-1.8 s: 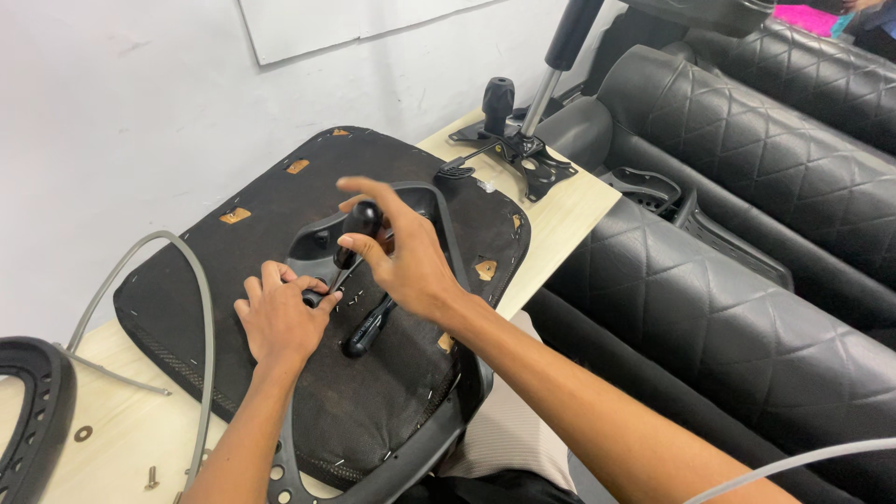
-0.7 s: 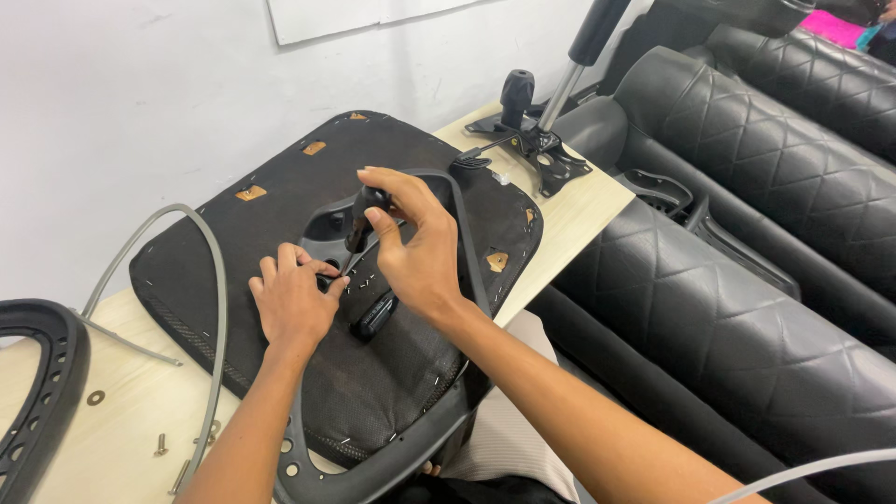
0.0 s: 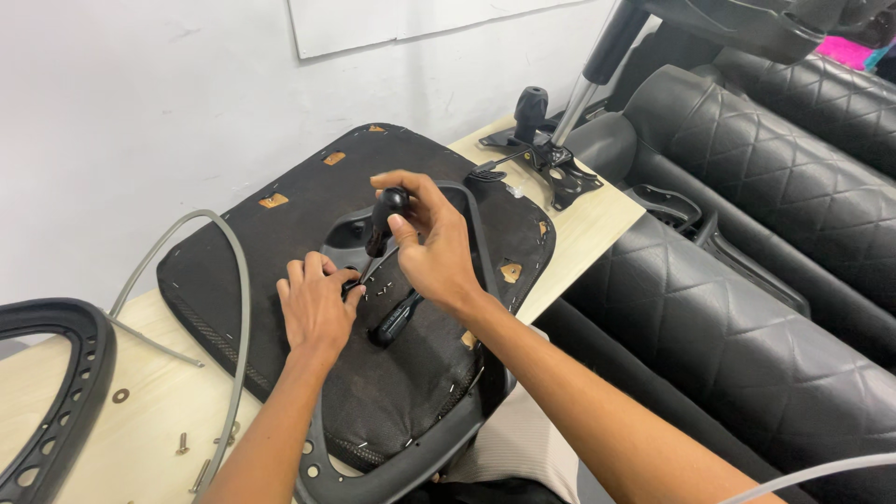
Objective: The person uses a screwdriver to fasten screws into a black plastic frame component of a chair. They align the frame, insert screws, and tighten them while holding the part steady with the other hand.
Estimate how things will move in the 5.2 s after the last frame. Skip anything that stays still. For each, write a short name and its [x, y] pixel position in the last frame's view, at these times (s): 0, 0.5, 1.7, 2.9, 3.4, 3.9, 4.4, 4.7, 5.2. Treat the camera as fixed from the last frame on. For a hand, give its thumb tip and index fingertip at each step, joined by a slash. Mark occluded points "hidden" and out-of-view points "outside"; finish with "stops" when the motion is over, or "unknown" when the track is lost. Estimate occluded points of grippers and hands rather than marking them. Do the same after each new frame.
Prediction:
large black-handled screwdriver: [381, 231] [380, 225] [366, 229] [380, 249] [370, 249] [374, 250] [366, 248] [368, 242] [380, 244]
right hand: [392, 221]/[380, 183] [374, 206]/[379, 168] [371, 198]/[343, 187] [386, 159]/[393, 216] [346, 179]/[364, 221] [354, 181]/[374, 222] [337, 185]/[351, 236] [385, 152]/[368, 197] [387, 159]/[380, 208]

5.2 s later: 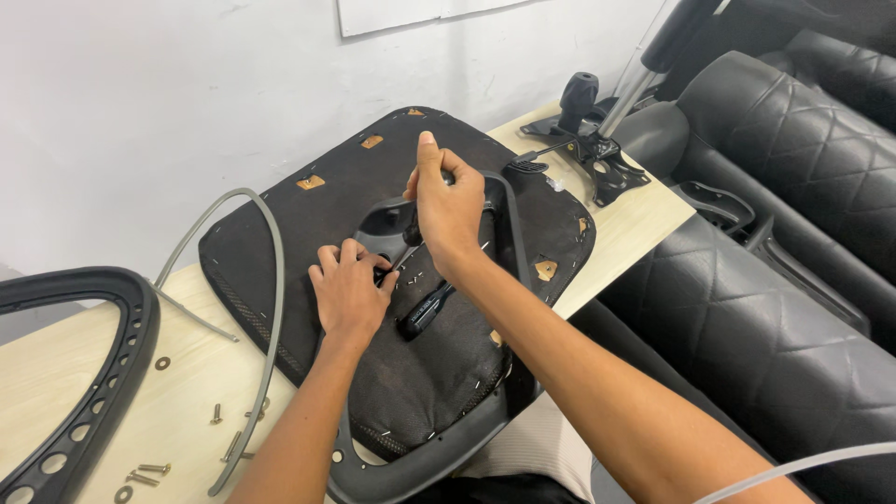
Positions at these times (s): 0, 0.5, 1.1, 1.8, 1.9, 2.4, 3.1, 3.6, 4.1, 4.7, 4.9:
large black-handled screwdriver: [414, 231] [422, 212] [415, 232] [401, 237] [401, 237] [405, 244] [418, 240] [418, 218] [409, 214] [423, 214] [426, 208]
right hand: [428, 144]/[417, 195] [421, 146]/[407, 189] [399, 190]/[441, 194] [404, 234]/[379, 223] [371, 211]/[383, 206] [372, 213]/[379, 201] [407, 213]/[416, 184] [413, 210]/[405, 168] [417, 199]/[394, 151] [430, 190]/[415, 155] [408, 176]/[412, 147]

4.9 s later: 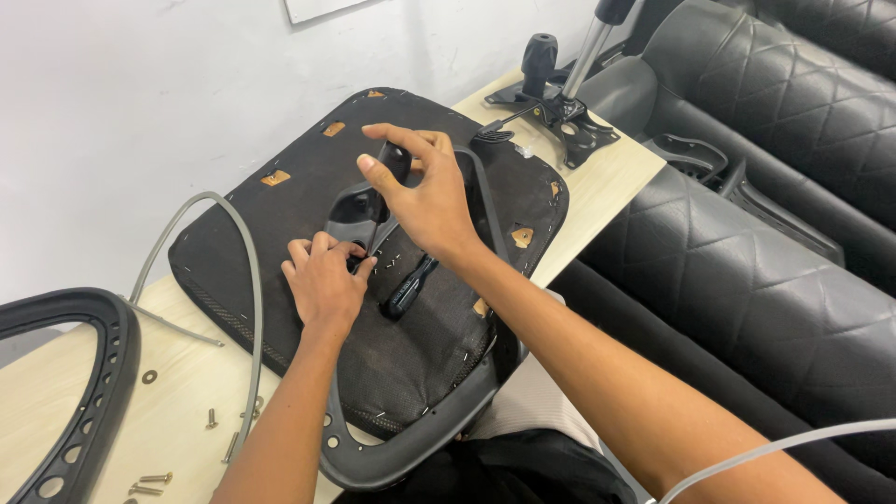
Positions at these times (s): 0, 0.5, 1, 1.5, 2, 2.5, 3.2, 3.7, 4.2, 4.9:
large black-handled screwdriver: [386, 189] [380, 191] [386, 188] [380, 193] [383, 191] [378, 194] [373, 202] [440, 172] [483, 193] [474, 255]
left hand: [372, 264]/[359, 257] [371, 262]/[358, 255] [371, 264]/[358, 255] [371, 265]/[356, 257] [371, 263]/[357, 255] [373, 264]/[357, 257] [372, 275]/[359, 260] [371, 268]/[362, 257] [371, 269]/[366, 260] [381, 237]/[370, 242]
right hand: [364, 158]/[363, 128] [361, 167]/[362, 152] [370, 151]/[364, 138] [376, 165]/[378, 141] [369, 164]/[367, 138] [365, 171]/[361, 137] [380, 180]/[351, 134] [464, 140]/[452, 109] [541, 124]/[521, 110] [454, 176]/[468, 189]

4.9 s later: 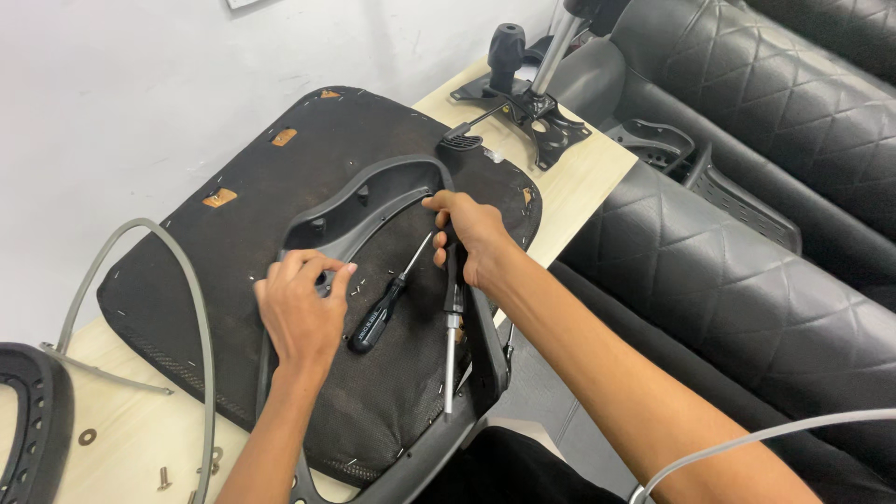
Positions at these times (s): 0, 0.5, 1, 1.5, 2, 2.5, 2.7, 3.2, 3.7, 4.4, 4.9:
large black-handled screwdriver: [455, 287] [482, 314] [480, 304] [463, 257] [511, 240] [518, 225] [517, 222] [522, 209] [515, 206] [514, 207] [479, 179]
small black plastic clip with screw: [326, 284] [374, 280] [384, 271] [405, 241] [388, 223] hidden hidden hidden hidden hidden hidden
left hand: [350, 270]/[338, 276] [378, 289]/[371, 274] [381, 270]/[376, 268] [404, 231]/[397, 231] [400, 212]/[391, 215] [401, 208]/[390, 212] [397, 208]/[390, 213] [401, 208]/[398, 209] [396, 208]/[396, 211] [401, 209]/[395, 213] [404, 206]/[395, 210]
right hand: [428, 199]/[444, 214] [400, 262]/[413, 267] [394, 267]/[400, 267] [411, 247]/[414, 226] [438, 220]/[435, 222] [445, 217]/[443, 215] [449, 223]/[445, 220] [443, 224]/[445, 216] [445, 226]/[440, 223] [444, 227]/[440, 224] [409, 156]/[408, 163]

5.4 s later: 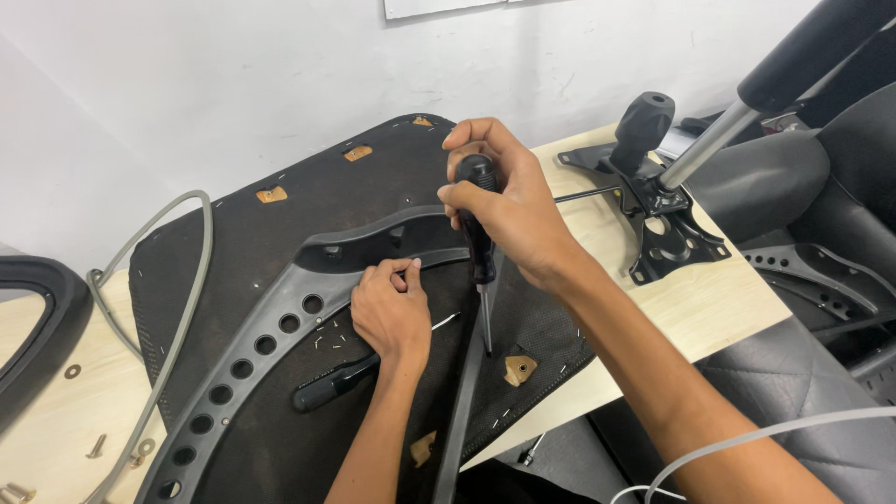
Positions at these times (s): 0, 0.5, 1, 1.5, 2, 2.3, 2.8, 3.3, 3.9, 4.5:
large black-handled screwdriver: [479, 238] [445, 220] [457, 210] [453, 212] [465, 194] [468, 197] [451, 197] [444, 198] [428, 195] [424, 194]
small black plastic clip with screw: hidden hidden hidden [429, 277] [404, 276] stops
right hand: [441, 189]/[443, 148] [415, 182]/[423, 181] [416, 181]/[424, 175] [412, 208]/[440, 155] [442, 191]/[486, 131] [445, 196]/[483, 141] [427, 196]/[459, 139] [418, 201]/[446, 142] [401, 210]/[418, 148] [396, 185]/[409, 142]

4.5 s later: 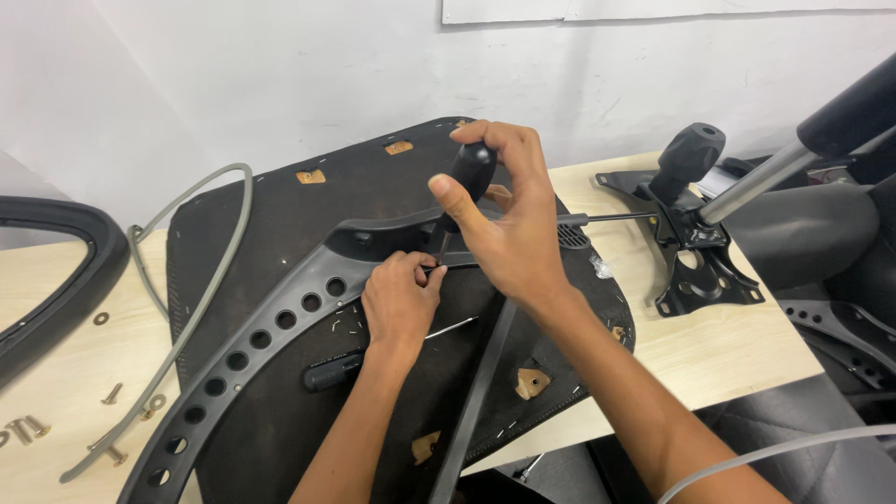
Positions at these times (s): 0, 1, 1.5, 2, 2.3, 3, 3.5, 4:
large black-handled screwdriver: [462, 193] [457, 206] [448, 193] [448, 197] [443, 189] [453, 187] [446, 186] [463, 178]
right hand: [436, 181]/[455, 140] [463, 165]/[452, 152] [448, 186]/[435, 139] [418, 185]/[426, 149] [430, 188]/[437, 145] [437, 186]/[454, 143] [415, 173]/[430, 142] [443, 165]/[453, 129]

